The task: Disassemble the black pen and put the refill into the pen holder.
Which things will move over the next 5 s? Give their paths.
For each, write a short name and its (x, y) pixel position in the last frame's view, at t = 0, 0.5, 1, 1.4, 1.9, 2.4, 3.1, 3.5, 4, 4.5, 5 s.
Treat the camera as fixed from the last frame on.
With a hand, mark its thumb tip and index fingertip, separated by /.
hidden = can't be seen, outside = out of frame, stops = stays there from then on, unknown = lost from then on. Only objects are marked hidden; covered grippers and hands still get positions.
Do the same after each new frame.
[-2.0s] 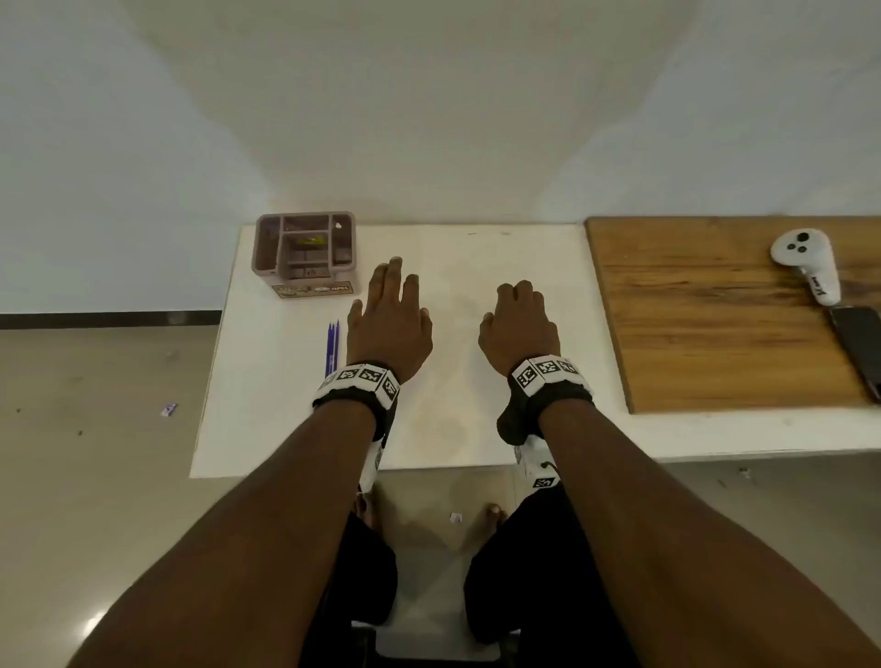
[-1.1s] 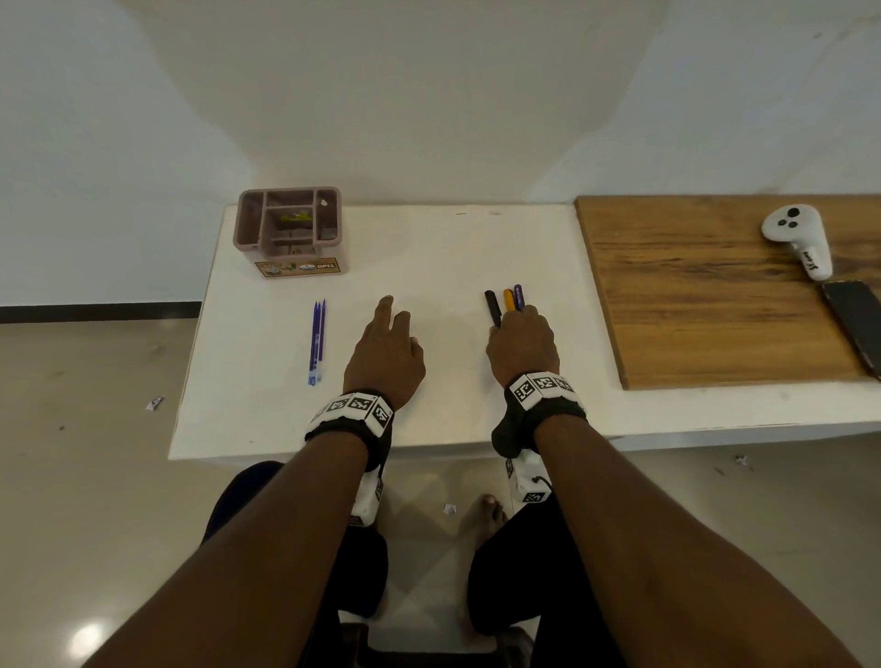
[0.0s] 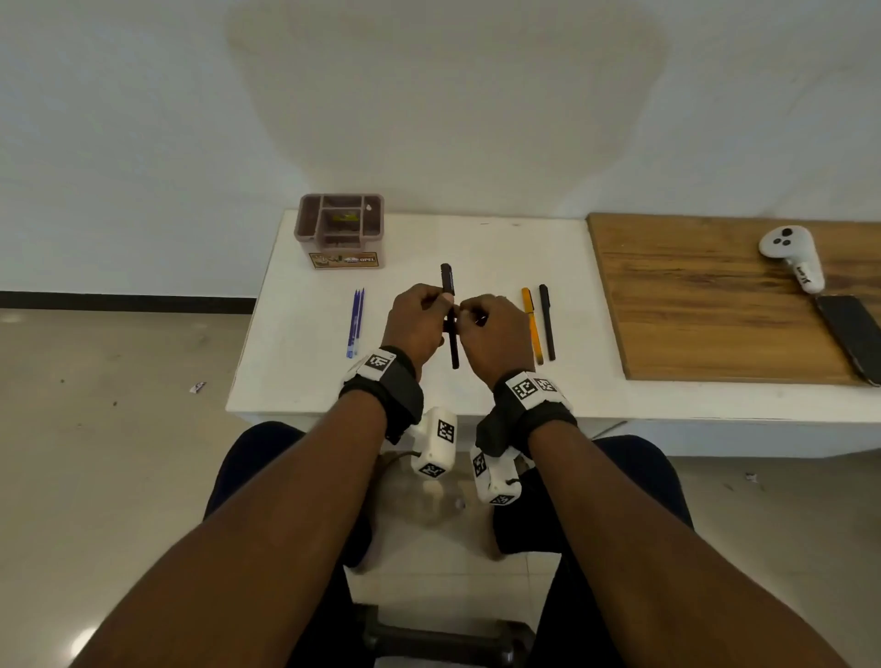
dark blue pen barrel: (452, 328) (443, 305) (424, 293) (395, 304) (419, 309) (436, 321) (442, 313) stops
dark blue pen cap: (447, 277) (451, 279) (435, 248) (435, 271) (437, 277) stops
black pen grip with blue tip: hidden hidden hidden (401, 268) (428, 274) (444, 277) (452, 275) stops
left hand: (446, 299)/(452, 300) (436, 290)/(447, 307) (421, 277)/(435, 286) (397, 292)/(406, 287) (430, 298)/(426, 289) (444, 297)/(448, 300) (449, 298)/(453, 305) (450, 299)/(453, 304) (449, 298)/(452, 304) (450, 301)/(452, 304) (454, 304)/(454, 298)
right hand: (465, 307)/(461, 310) (451, 282)/(442, 292) (438, 255)/(429, 266) (432, 275)/(435, 286) (435, 261)/(433, 283) (446, 278)/(442, 289) (454, 269)/(457, 272) (451, 265)/(459, 262) (454, 266)/(460, 256) (459, 270)/(459, 256) (462, 273)/(459, 253)

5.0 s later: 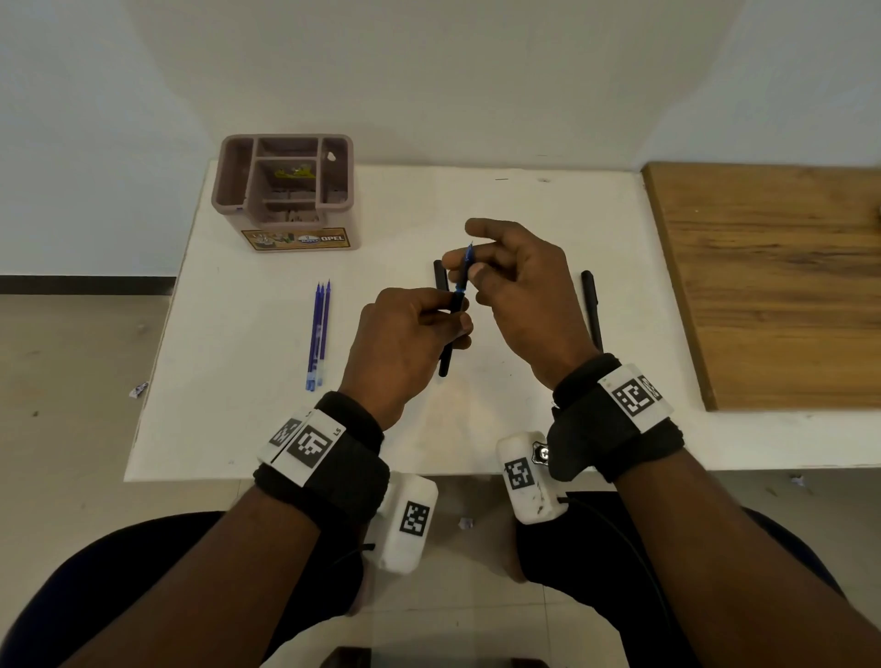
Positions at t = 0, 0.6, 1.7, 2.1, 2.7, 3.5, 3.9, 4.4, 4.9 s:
dark blue pen barrel: (452, 331) (448, 331) (438, 339) (431, 347) (411, 342) (420, 338) (420, 317) (417, 308) (380, 304)
black pen grip with blue tip: (465, 267) (462, 265) (466, 234) (459, 229) (461, 290) (452, 310) stops
thin grey pen refill: hidden hidden (452, 277) (445, 278) (423, 251) (433, 248) (452, 244) (440, 234) (423, 225)
left hand: (464, 314)/(463, 301) (462, 311)/(461, 298) (448, 318)/(453, 292) (441, 329)/(448, 303) (418, 318)/(420, 290) (430, 318)/(429, 289) (433, 320)/(432, 304) (427, 315)/(428, 300) (387, 308)/(389, 294)
right hand: (476, 265)/(470, 231) (464, 260)/(466, 237) (473, 240)/(468, 223) (479, 233)/(460, 210) (462, 292)/(471, 284) (429, 262)/(425, 267) (457, 246)/(436, 242) (443, 233)/(434, 229) (419, 214)/(421, 219)

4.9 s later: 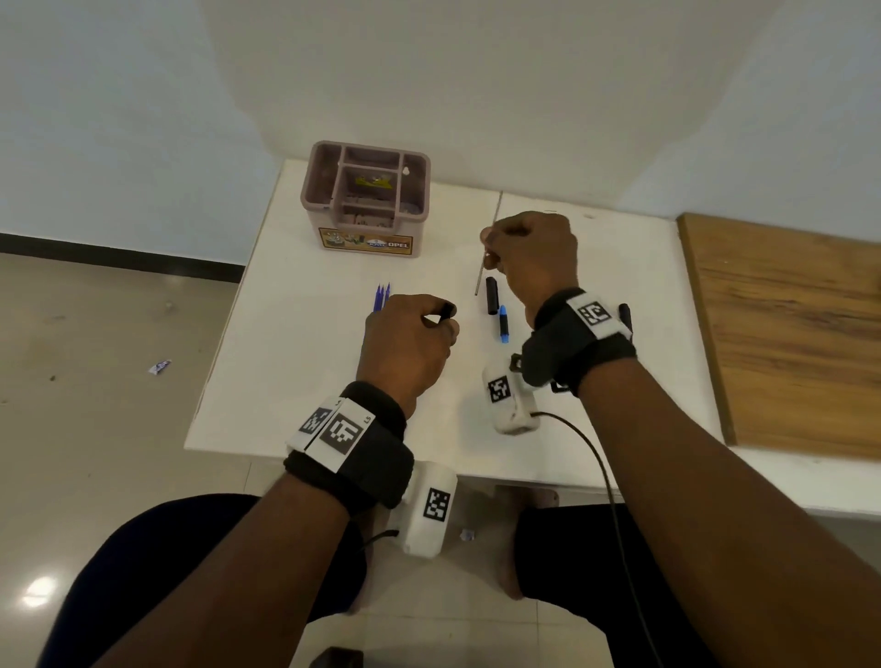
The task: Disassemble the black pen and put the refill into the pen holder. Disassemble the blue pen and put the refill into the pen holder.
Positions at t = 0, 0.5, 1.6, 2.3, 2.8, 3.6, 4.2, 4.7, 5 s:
dark blue pen barrel: (445, 311) (429, 295) (359, 284) (456, 355) (499, 361) (490, 345) (462, 333) (470, 340) (488, 353)
black pen grip with blue tip: (504, 325) (504, 325) (504, 325) (504, 325) (504, 325) (504, 325) (504, 325) (508, 317) (563, 265)
thin grey pen refill: (489, 244) (460, 269) stops
blue ink refill: (387, 293) hidden (388, 333) (541, 287) (630, 289) (556, 294) (507, 286) (521, 298) (547, 316)
left hand: (454, 315)/(453, 303) (438, 299)/(436, 285) (368, 290)/(367, 272) (477, 333)/(480, 315) (520, 346)/(528, 332) (509, 322)/(514, 310) (479, 308)/(481, 296) (488, 319)/(489, 304) (509, 334)/(512, 323)
right hand: (486, 234)/(486, 238) (461, 252)/(476, 246) (397, 299)/(418, 285) (542, 264)/(533, 271) (591, 261)/(592, 265) (523, 291)/(527, 299) (520, 262)/(514, 280) (503, 315)/(517, 309) (571, 260)/(572, 242)

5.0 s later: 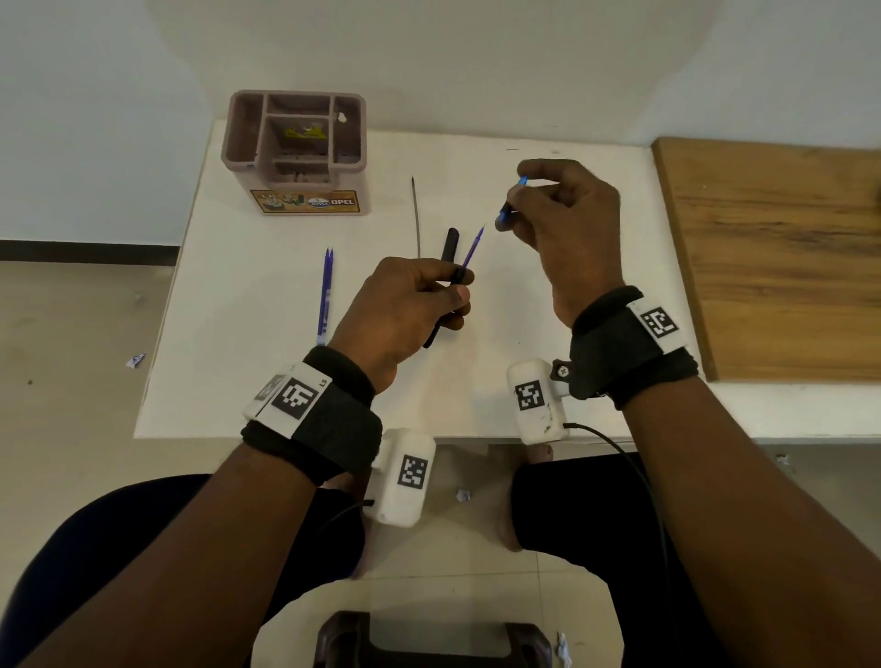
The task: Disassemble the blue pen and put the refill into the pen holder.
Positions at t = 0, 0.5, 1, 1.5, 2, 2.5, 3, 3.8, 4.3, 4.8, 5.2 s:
dark blue pen barrel: (443, 309) (459, 308) (453, 306) (445, 294) (458, 279) (466, 278) (458, 273) (459, 272) (458, 269) (458, 268) (453, 295)
black pen grip with blue tip: (512, 201) (509, 209) (501, 216) (473, 233) (483, 243) (487, 247) (475, 248) (478, 237) stops
left hand: (462, 285)/(467, 274) (480, 285)/(485, 276) (472, 278)/(477, 268) (461, 270)/(463, 256) (469, 275)/(473, 259) (473, 277)/(478, 264) (465, 275)/(472, 262) (468, 268)/(473, 255) (466, 266)/(471, 255) (462, 262)/(469, 256) (466, 269)/(470, 263)
right hand: (523, 196)/(523, 175) (518, 200)/(518, 181) (503, 210)/(506, 190) (476, 224)/(479, 208) (466, 226)/(497, 259) (480, 223)/(493, 252) (475, 219)/(487, 248) (483, 202)/(476, 222) (485, 195)/(473, 218) (480, 208)/(474, 226) (474, 224)/(473, 236)

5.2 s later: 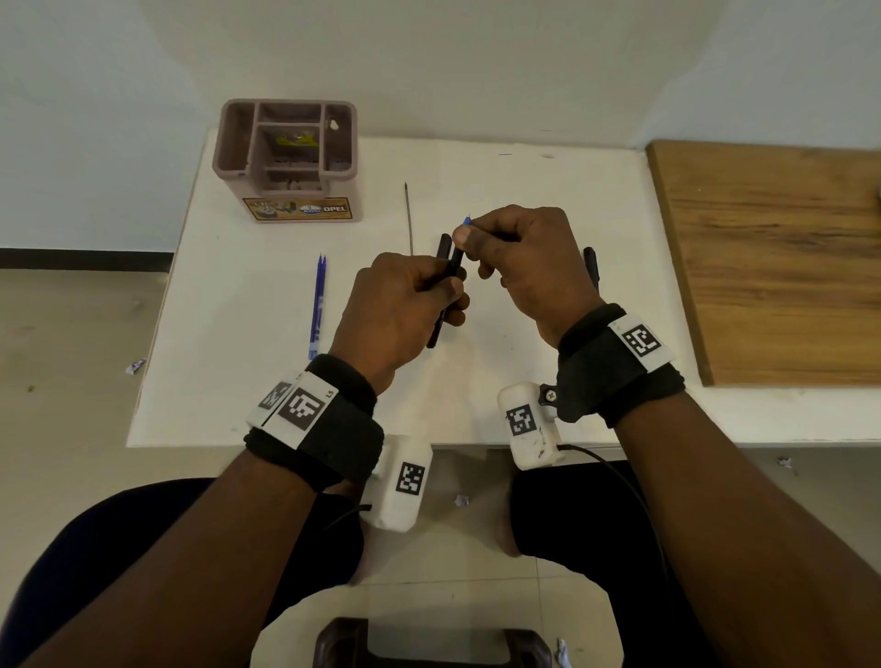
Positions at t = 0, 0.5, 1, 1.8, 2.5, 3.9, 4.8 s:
dark blue pen barrel: (443, 302) (418, 272) (386, 282) (436, 283) (456, 275) (511, 298) (319, 81)
dark blue pen cap: (443, 247) (443, 247) (442, 254) (489, 202) (469, 239) (509, 250) (322, 10)
black pen grip with blue tip: (461, 242) (428, 238) (400, 254) (452, 259) hidden hidden hidden
left hand: (456, 276)/(460, 269) (426, 273)/(429, 264) (392, 285)/(393, 280) (442, 287)/(441, 280) (464, 279)/(461, 272) (483, 267)/(479, 269) (335, 236)/(325, 210)
right hand: (463, 230)/(462, 242) (464, 204)/(453, 228) (435, 237)/(451, 218) (488, 196)/(497, 179) (464, 232)/(473, 214) (496, 258)/(515, 244) (324, 48)/(349, 23)

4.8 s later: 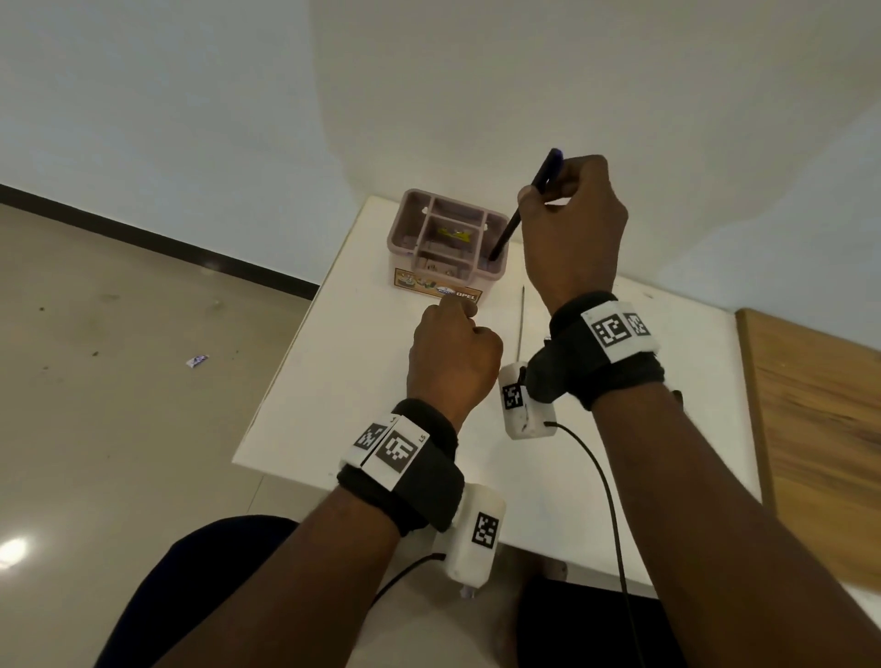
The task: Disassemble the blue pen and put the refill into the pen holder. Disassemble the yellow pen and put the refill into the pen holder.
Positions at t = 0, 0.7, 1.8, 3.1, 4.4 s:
dark blue pen barrel: (520, 213) (504, 272) stops
dark blue pen cap: (548, 169) (517, 270) stops
yellow pen: hidden hidden (659, 417) (579, 371) (539, 417)
yellow pen cap: hidden hidden (669, 375) (617, 338) (579, 405)
left hand: (482, 331)/(473, 303) (520, 344)/(510, 318) (634, 386)/(626, 384) (570, 369)/(573, 396) (563, 376)/(555, 385)
right hand: (530, 190)/(553, 176) (548, 274)/(562, 260) (652, 390)/(660, 378) (626, 325)/(596, 346) (570, 347)/(553, 366)

